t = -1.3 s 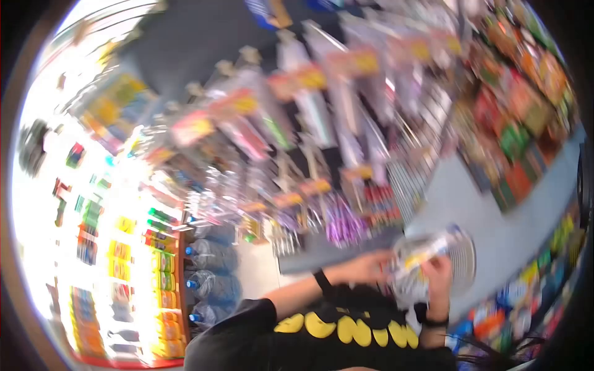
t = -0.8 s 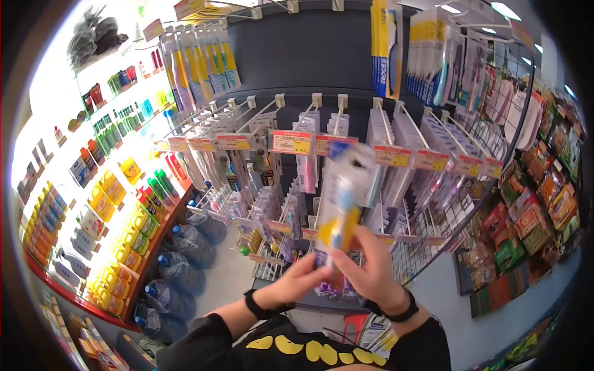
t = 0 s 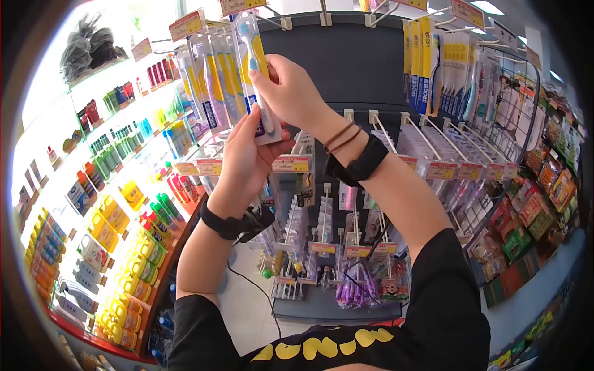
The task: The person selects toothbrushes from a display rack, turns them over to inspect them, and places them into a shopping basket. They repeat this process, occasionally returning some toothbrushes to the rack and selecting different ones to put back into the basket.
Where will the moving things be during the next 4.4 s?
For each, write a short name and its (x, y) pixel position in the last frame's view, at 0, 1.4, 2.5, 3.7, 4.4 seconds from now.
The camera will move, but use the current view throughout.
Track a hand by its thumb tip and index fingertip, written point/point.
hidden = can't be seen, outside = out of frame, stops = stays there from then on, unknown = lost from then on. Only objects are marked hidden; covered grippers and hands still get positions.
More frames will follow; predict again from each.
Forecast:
yellow toothbrush pack, blue brush: hidden hidden (444, 320) (256, 83) (264, 68)
left hand: (256, 109)/(274, 111) (296, 291)/(301, 288) (367, 307)/(370, 306) (236, 123)/(256, 124) (235, 103)/(253, 103)
right hand: (254, 75)/(259, 72) (467, 307)/(467, 308) (438, 323)/(439, 326) (238, 68)/(241, 80) (249, 52)/(247, 61)

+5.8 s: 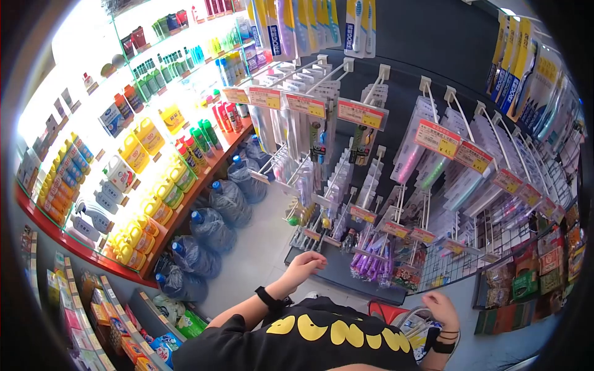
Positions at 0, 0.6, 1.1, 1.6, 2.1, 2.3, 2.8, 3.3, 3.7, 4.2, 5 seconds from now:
yellow toothbrush pack, pale brush: hidden hidden hidden hidden (444, 301) (443, 278) (379, 150) (355, 16) (347, 9) (339, 5) outside
left hand: (320, 261)/(325, 260) (353, 280)/(356, 281) (342, 287)/(346, 287) (350, 282)/(355, 283) (358, 280)/(361, 280) (371, 282)/(375, 273) (371, 225)/(378, 221) (372, 52)/(378, 53) (366, 39)/(372, 40) (356, 36)/(360, 36) (368, 76)/(363, 46)
right hand: (425, 300)/(425, 300) (417, 330)/(422, 330) (420, 323)/(425, 321) (423, 326)/(428, 322) (438, 304)/(442, 302) (431, 281)/(435, 278) (373, 174)/(373, 137) (353, 16)/outside (348, 6)/outside (345, 4)/outside (368, 30)/(372, 28)

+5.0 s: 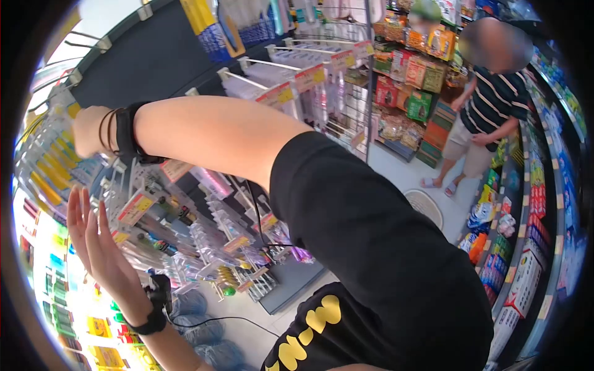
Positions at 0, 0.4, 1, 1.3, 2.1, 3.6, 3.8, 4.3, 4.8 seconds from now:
yellow toothbrush pack, pale brush: (67, 121) hidden hidden hidden hidden (82, 125) stops
yellow toothbrush pack, white brush: hidden hidden hidden hidden hidden (227, 208) (189, 187) (89, 157) (77, 138)
yellow toothbrush pack, teal brush: hidden hidden hidden hidden (399, 219) (415, 130) (438, 275) (246, 106) (122, 158)
left hand: (86, 215)/(75, 192) (199, 273)/(198, 254) (280, 248)/(283, 242) (307, 230)/(311, 226) (298, 246)/(300, 244) (260, 239)/(255, 225) (209, 229)/(206, 212) (66, 190)/(80, 171) (51, 164)/(65, 151)
right hand: (88, 149)/(90, 141) (233, 221)/(223, 213) (430, 203)/(430, 202) (396, 236)/(397, 238) (391, 229)/(396, 229) (409, 157)/(405, 163) unknown

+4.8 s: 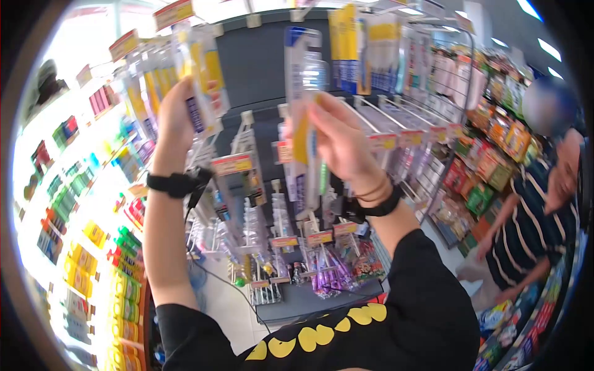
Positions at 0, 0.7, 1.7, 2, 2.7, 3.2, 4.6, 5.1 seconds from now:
yellow toothbrush pack, teal brush: (304, 121) (354, 180) (344, 182) (352, 176) (349, 171) (343, 172) (183, 81) (204, 87)
left hand: (186, 79)/(203, 80) (208, 78)/(212, 80) (338, 200)/(330, 193) (344, 196)/(338, 192) (343, 194)/(337, 186) (340, 195)/(333, 190) (183, 98)/(193, 101) (180, 139)/(170, 119)
right hand: (316, 104)/(297, 111) (344, 201)/(332, 189) (341, 188)/(336, 191) (350, 177)/(344, 185) (351, 187)/(342, 180) (342, 185)/(341, 179) (183, 87)/(190, 75) (201, 88)/(210, 87)

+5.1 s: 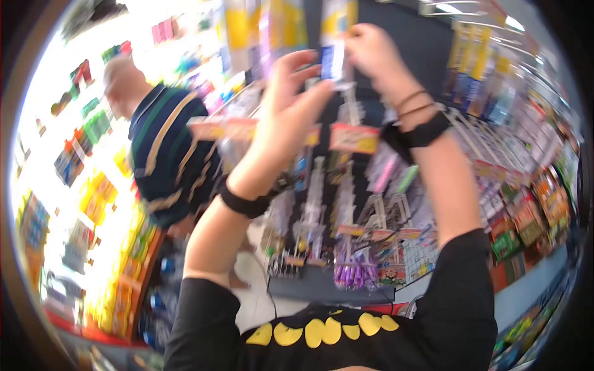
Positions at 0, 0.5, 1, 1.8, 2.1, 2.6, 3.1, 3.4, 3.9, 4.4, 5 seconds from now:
yellow toothbrush pack, pink brush: hidden hidden hidden hidden hidden hidden hidden hidden (430, 273) (367, 208) (356, 56)
yellow toothbrush pack, light blue brush: hidden hidden hidden hidden hidden hidden hidden hidden (439, 270) (385, 187) (384, 66)
left hand: (328, 85)/(312, 55) (283, 255)/(291, 246) (296, 271)/(302, 268) (380, 301)/(380, 299) (373, 308)/(375, 304) (376, 309)/(375, 306) (381, 308)/(383, 304) (375, 310)/(376, 305) (388, 303)/(384, 291) (379, 262)/(381, 254) (365, 90)/(366, 87)
right hand: (338, 38)/(343, 42) (398, 153)/(386, 136) (482, 271)/(480, 263) (424, 321)/(428, 320) (413, 325)/(414, 323) (412, 321)/(416, 319) (415, 323)/(422, 320) (422, 319)/(430, 318) (428, 279)/(436, 268) (390, 234)/(385, 206) (398, 68)/(386, 63)

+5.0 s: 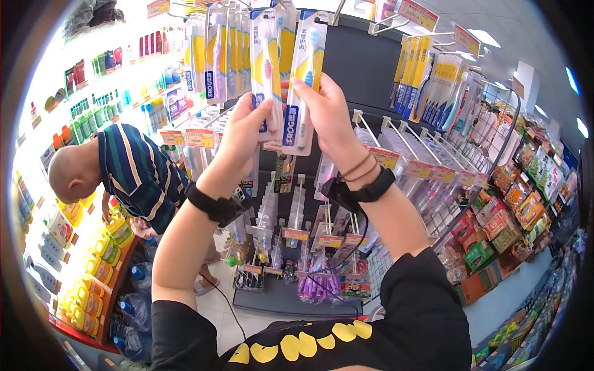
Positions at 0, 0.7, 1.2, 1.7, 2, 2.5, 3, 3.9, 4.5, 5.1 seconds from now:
yellow toothbrush pack, pink brush: (266, 76) (268, 54) (273, 58) hidden hidden hidden hidden hidden hidden hidden
yellow toothbrush pack, light blue brush: (305, 82) (312, 70) (297, 74) (279, 50) (280, 50) (280, 62) (280, 62) hidden hidden hidden
left hand: (271, 101)/(276, 99) (262, 68)/(271, 69) (277, 65)/(280, 68) (284, 74)/(288, 82) (271, 77)/(277, 87) (252, 127)/(252, 118) (278, 301)/(288, 295) (333, 295)/(339, 294) (356, 299)/(357, 300) (352, 310)/(352, 310)
right hand: (299, 81)/(294, 78) (307, 61)/(301, 59) (289, 68)/(285, 69) (268, 40)/(265, 43) (271, 43)/(270, 46) (275, 78)/(289, 76) (478, 208)/(474, 193) (463, 286)/(457, 281) (392, 326)/(399, 331) (388, 333)/(396, 339)

